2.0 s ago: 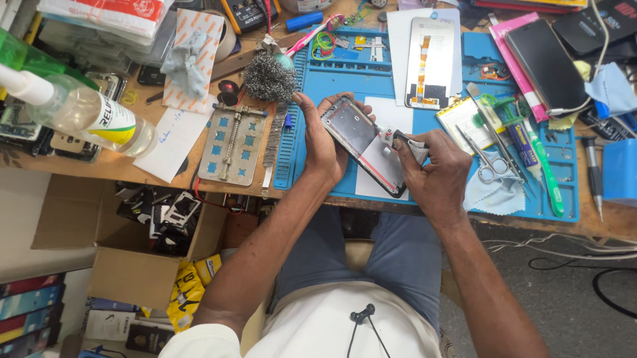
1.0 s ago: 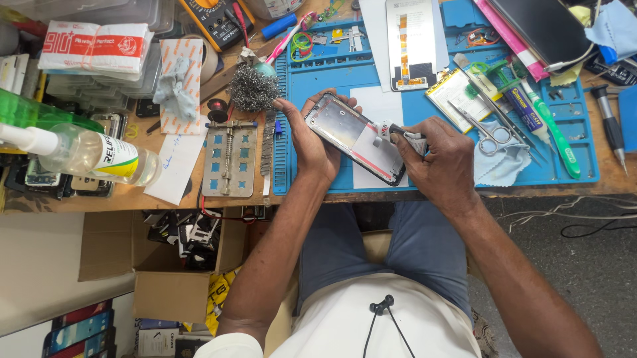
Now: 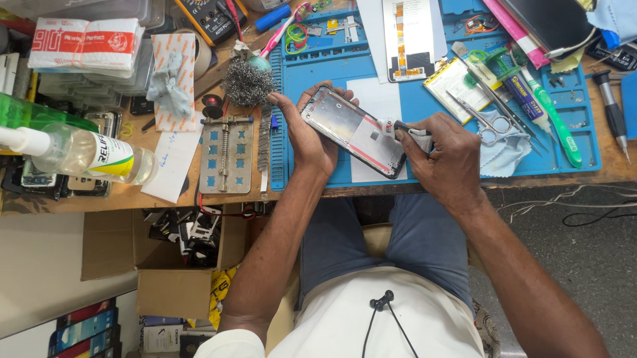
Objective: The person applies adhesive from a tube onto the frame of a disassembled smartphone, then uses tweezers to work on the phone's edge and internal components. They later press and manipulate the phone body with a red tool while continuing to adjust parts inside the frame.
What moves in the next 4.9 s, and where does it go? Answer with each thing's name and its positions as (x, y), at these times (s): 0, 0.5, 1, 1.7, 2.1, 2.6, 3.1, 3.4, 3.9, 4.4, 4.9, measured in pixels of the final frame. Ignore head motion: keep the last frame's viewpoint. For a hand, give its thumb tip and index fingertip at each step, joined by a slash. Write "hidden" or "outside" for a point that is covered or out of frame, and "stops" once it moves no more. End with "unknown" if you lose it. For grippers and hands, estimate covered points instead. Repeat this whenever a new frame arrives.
white and black adhesive tube: (412, 135) (415, 136) (417, 139) (423, 142) (426, 143) (432, 146) (435, 148) (437, 148) (444, 152) (449, 154) (466, 142)
left hand: (270, 99)/(329, 86) (268, 98)/(329, 86) (268, 99)/(327, 85) (269, 97)/(328, 84) (268, 99)/(328, 85) (267, 101)/(328, 85) (268, 102)/(329, 86) (268, 103)/(327, 86) (270, 106)/(326, 86) (275, 112)/(330, 84) (263, 119)/(317, 98)
right hand: (398, 134)/(411, 131) (400, 135)/(414, 133) (403, 137)/(416, 134) (412, 140)/(423, 136) (414, 143)/(426, 140) (420, 144)/(432, 142) (425, 146)/(436, 144) (426, 147)/(438, 145) (434, 150)/(446, 148) (440, 154)/(451, 151) (455, 144)/(463, 131)

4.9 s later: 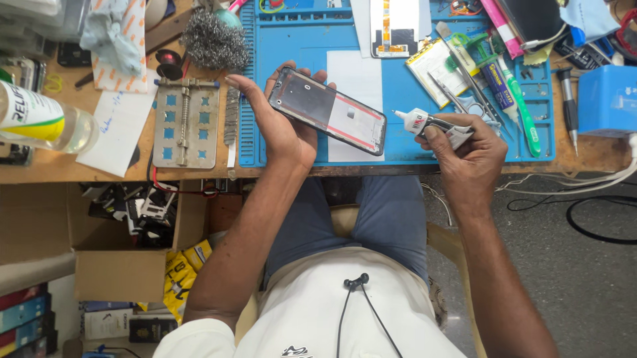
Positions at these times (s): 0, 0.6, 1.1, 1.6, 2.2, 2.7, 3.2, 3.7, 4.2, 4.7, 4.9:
black smartphone frame with red strips: (327, 111) (334, 116) (335, 115) (337, 114) (344, 111) (351, 110) (354, 111) (354, 111) (356, 111) stops
white and black adhesive tube: (437, 127) (424, 132) (423, 132) (422, 132) (424, 131) (428, 132) (431, 132) (427, 132) stops
left hand: (230, 86)/(291, 69) (239, 90)/(295, 76) (242, 90)/(297, 75) (245, 89)/(300, 71) (262, 87)/(312, 61) (284, 96)/(324, 61) (301, 111)/(329, 64) (305, 111)/(329, 64) (313, 113)/(333, 62) (323, 118)/(340, 69) (323, 118)/(340, 69)
right hand: (427, 129)/(435, 117) (414, 132)/(424, 119) (413, 134)/(423, 121) (413, 132)/(424, 120) (418, 130)/(428, 123) (421, 130)/(429, 124) (422, 131)/(431, 125) (420, 131)/(428, 125) (417, 133)/(427, 126) (423, 131)/(431, 125) (420, 136)/(429, 129)

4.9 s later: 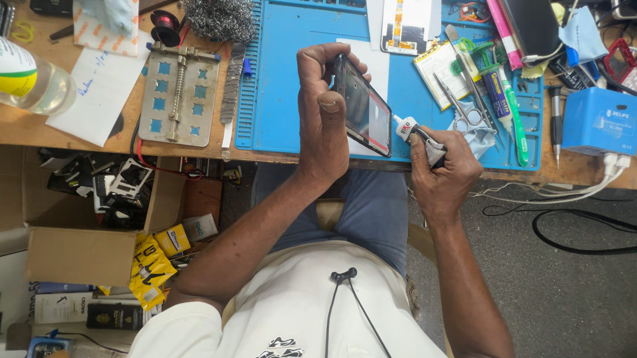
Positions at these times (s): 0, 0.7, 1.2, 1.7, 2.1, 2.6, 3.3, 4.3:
black smartphone frame with red strips: (364, 105) (369, 108) (370, 106) (372, 106) (373, 105) (373, 104) (374, 103) (376, 118)
white and black adhesive tube: (419, 138) (415, 143) (415, 143) (417, 145) (420, 148) (422, 153) (424, 161) (426, 176)
left hand: (331, 106)/(347, 59) (345, 111)/(354, 61) (348, 111)/(355, 62) (354, 112)/(360, 59) (356, 115)/(361, 57) (359, 114)/(362, 55) (359, 116)/(364, 51) (351, 164)/(378, 69)
right hand: (413, 137)/(423, 131) (408, 141)/(418, 132) (407, 144)/(416, 132) (410, 147)/(419, 135) (412, 148)/(421, 140) (413, 154)/(423, 144) (416, 160)/(425, 153) (417, 173)/(427, 167)

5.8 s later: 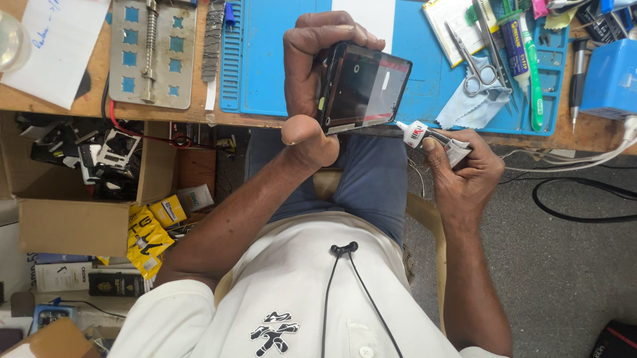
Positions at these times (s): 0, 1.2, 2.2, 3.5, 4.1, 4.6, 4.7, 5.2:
black smartphone frame with red strips: (365, 87) (353, 58) (356, 66) (363, 66) (367, 63) stops
white and black adhesive tube: (436, 141) (471, 151) (391, 171) (440, 58) (392, 34) (379, 34) stops
left hand: (286, 143)/(352, 42) outside (374, 196)/(378, 154) (251, 33)/(309, 12) (278, 51)/(303, 27) (296, 48)/(304, 28) (298, 48)/(306, 28) (304, 49)/(308, 27)
right hand: (426, 141)/(434, 136) (473, 149)/(471, 149) (403, 174)/(391, 166) (431, 59)/(437, 51) (377, 40)/(382, 26) (369, 39)/(377, 26) stops

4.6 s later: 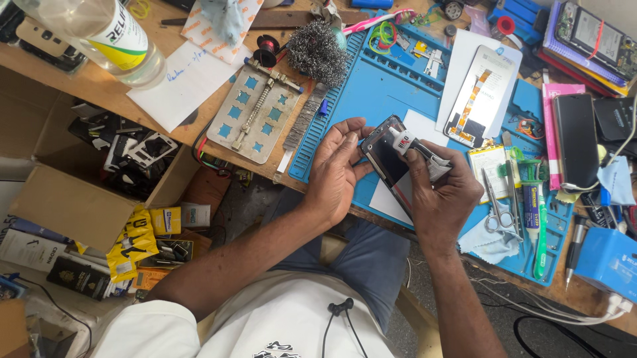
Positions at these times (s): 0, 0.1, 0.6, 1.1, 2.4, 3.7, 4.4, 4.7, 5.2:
white and black adhesive tube: (421, 152) (421, 151) (419, 150) (420, 150) (421, 150) (421, 153) (440, 77) (446, 98) (458, 134)
right hand: (412, 153)/(421, 145) (412, 151)/(422, 145) (411, 151)/(419, 143) (412, 151)/(420, 143) (413, 150)/(421, 142) (414, 154)/(422, 147) (427, 79)/(438, 79) unknown

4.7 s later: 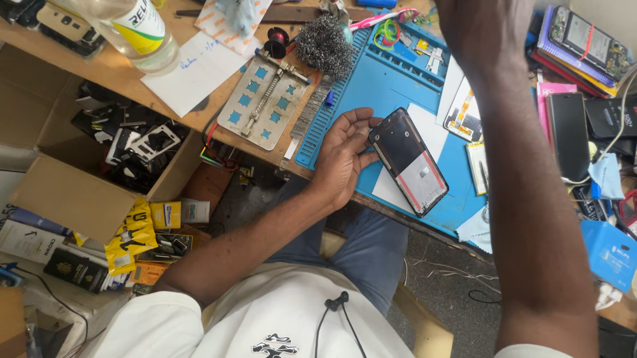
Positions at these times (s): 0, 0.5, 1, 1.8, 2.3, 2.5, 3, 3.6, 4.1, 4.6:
white and black adhesive tube: (446, 95) (457, 129) (422, 155) (418, 154) (420, 152) (421, 152) (420, 152) (417, 152) (419, 150) (441, 167)
left hand: (364, 129)/(371, 113) (367, 131)/(374, 114) (367, 131)/(374, 114) (366, 132)/(374, 115) (366, 132)/(373, 115) (367, 132)/(374, 115) (367, 132)/(373, 115) (366, 131)/(373, 114) (366, 130)/(373, 113) (342, 104)/(369, 104)

